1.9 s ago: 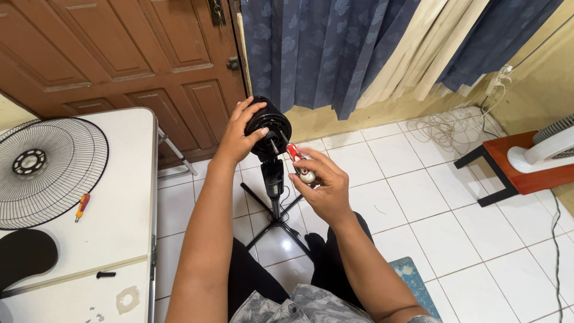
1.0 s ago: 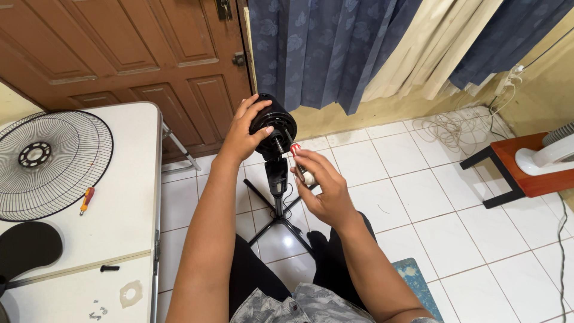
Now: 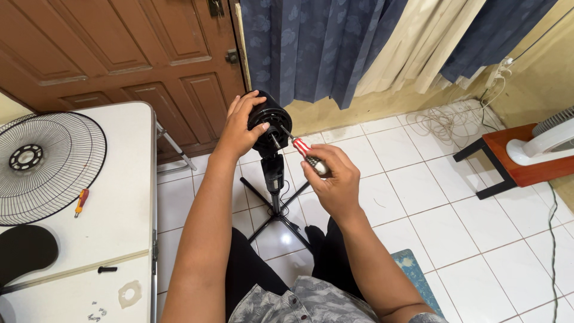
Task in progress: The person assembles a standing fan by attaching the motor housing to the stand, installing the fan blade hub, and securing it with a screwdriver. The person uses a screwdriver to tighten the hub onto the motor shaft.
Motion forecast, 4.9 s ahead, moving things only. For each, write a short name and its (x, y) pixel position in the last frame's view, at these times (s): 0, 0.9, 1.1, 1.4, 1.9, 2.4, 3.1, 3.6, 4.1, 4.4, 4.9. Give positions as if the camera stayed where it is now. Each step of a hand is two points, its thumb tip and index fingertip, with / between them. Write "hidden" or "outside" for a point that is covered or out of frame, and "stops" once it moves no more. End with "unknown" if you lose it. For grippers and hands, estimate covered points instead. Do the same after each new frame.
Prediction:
left hand: (267, 128)/(263, 101) (268, 129)/(261, 103) (268, 131)/(260, 105) (268, 130)/(259, 105) (268, 132)/(260, 106) (267, 133)/(259, 107) (267, 133)/(257, 107) (267, 131)/(257, 106) (269, 132)/(264, 105) (267, 136)/(269, 106) (270, 150)/(263, 106)
right hand: (304, 162)/(308, 150) (311, 167)/(315, 149) (303, 163)/(313, 154) (296, 172)/(317, 154) (304, 159)/(318, 149) (305, 162)/(322, 161) (308, 163)/(312, 148) (305, 169)/(308, 148) (307, 166)/(310, 148) (311, 159)/(317, 148) (313, 162)/(315, 145)

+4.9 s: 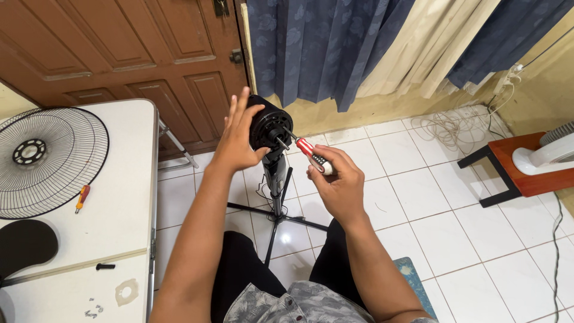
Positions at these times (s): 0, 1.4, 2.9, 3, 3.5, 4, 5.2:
left hand: (269, 153)/(263, 108) (273, 152)/(259, 106) (272, 150)/(262, 105) (270, 151)/(262, 106) (261, 120)/(260, 106) (261, 119)/(260, 107) (254, 118)/(258, 107)
right hand: (311, 167)/(313, 150) (308, 151)/(315, 143) (303, 163)/(308, 147) (305, 165)/(309, 146) (305, 162)/(310, 143) (309, 158)/(316, 143) (305, 163)/(310, 146)

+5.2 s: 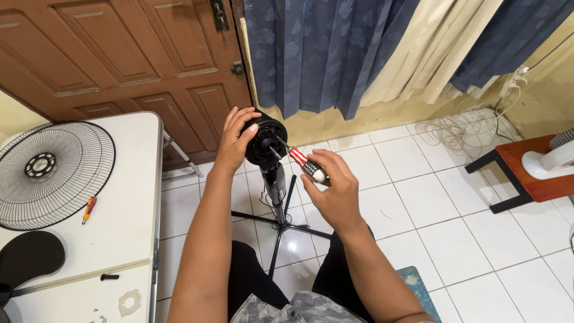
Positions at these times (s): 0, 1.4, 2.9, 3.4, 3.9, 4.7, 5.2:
flag-patterned screwdriver: (299, 157) (302, 156) (341, 174) (338, 194) (317, 206) (245, 228) (202, 254)
left hand: (255, 128)/(259, 117) (257, 128)/(259, 117) (286, 157)/(234, 124) (277, 165)/(232, 142) (280, 195)/(282, 188) (220, 241)/(222, 230) (126, 306)/(129, 293)
right hand: (304, 172)/(309, 156) (307, 167)/(317, 154) (346, 187)/(348, 174) (347, 202)/(342, 192) (327, 220)/(322, 206) (245, 238)/(239, 223) (199, 264)/(194, 248)

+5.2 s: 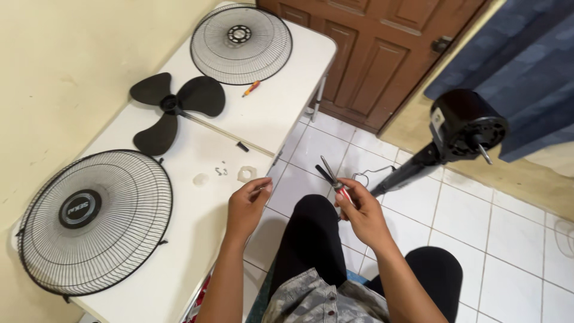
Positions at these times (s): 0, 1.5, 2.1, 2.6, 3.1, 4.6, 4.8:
flag-patterned screwdriver: (342, 190) (288, 186) (292, 188) (305, 190) (355, 197) (458, 210) (457, 211)
small silver screw: hidden hidden hidden (233, 165) (328, 166) (432, 169) (433, 170)
left hand: (269, 189)/(270, 182) (227, 176)/(226, 169) (223, 178)/(226, 179) (241, 161)/(240, 159) (326, 166)/(326, 162) (430, 162)/(436, 168) (430, 163)/(436, 169)
right hand: (337, 197)/(336, 182) (287, 192)/(284, 184) (292, 194)/(289, 185) (303, 197)/(301, 186) (350, 204)/(349, 188) (453, 219)/(456, 200) (452, 218)/(454, 201)

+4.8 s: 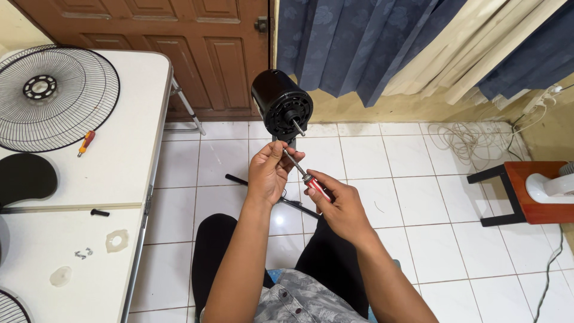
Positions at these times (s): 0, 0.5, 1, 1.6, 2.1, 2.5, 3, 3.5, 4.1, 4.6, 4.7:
flag-patterned screwdriver: (311, 181) (305, 180) (307, 170) (307, 172) (314, 167) (316, 159) (316, 144) (317, 140) (318, 130) stops
small silver screw: (283, 149) (283, 143) (284, 129) (284, 133) (291, 127) (293, 113) (292, 106) (293, 103) hidden hidden hidden
left hand: (277, 144)/(285, 147) (278, 142)/(287, 140) (283, 134)/(293, 130) (282, 130)/(293, 133) (286, 126)/(293, 124) (292, 119)/(295, 114) (293, 112)/(294, 107) (284, 108)/(282, 100) (285, 119)/(290, 82) stops
right hand: (308, 191)/(308, 172) (304, 192)/(307, 171) (305, 183)/(309, 162) (304, 183)/(307, 164) (314, 184)/(316, 157) (316, 171)/(318, 147) (316, 156)/(317, 137) (316, 151)/(316, 131) (321, 144)/(326, 134) (313, 139)/(321, 137) (313, 143)/(323, 136)

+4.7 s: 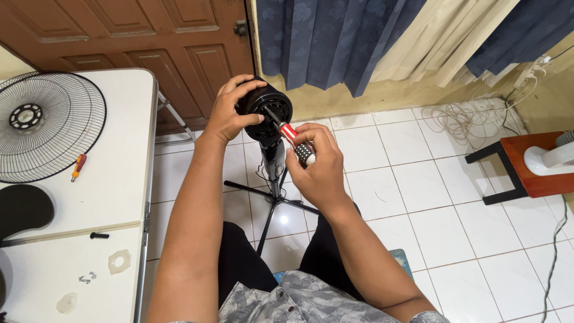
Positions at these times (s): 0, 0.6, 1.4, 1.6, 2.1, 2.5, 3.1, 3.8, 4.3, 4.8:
black fan stand with motor housing: (271, 152) (266, 158) (270, 164) (271, 162) (269, 161) (265, 159) (266, 154) (267, 157) stops
left hand: (260, 122)/(262, 85) (260, 121)/(259, 85) (260, 118)/(259, 82) (262, 119)/(259, 83) (262, 123)/(258, 84) (259, 122)/(256, 85) (258, 122)/(255, 86) (257, 132)/(255, 88) stops
right hand: (289, 147)/(298, 140) (283, 146)/(291, 137) (282, 153)/(287, 130) (286, 154)/(293, 127) (285, 158)/(291, 135) (278, 158)/(296, 142) (282, 157)/(298, 145) (281, 153)/(292, 137) (279, 156)/(298, 147) (283, 162)/(291, 142)

